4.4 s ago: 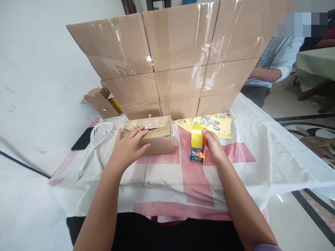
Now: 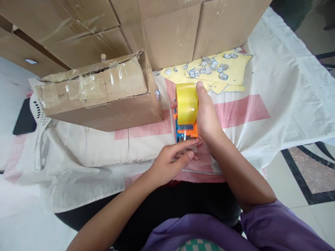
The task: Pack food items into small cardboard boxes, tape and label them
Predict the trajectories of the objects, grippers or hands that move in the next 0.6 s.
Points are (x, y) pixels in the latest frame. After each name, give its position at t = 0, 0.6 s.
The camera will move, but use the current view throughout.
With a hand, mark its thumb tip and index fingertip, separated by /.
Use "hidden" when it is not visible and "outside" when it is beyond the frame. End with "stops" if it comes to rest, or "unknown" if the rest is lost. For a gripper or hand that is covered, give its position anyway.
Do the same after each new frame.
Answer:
right hand: (204, 79)/(177, 97) (197, 79)/(173, 98)

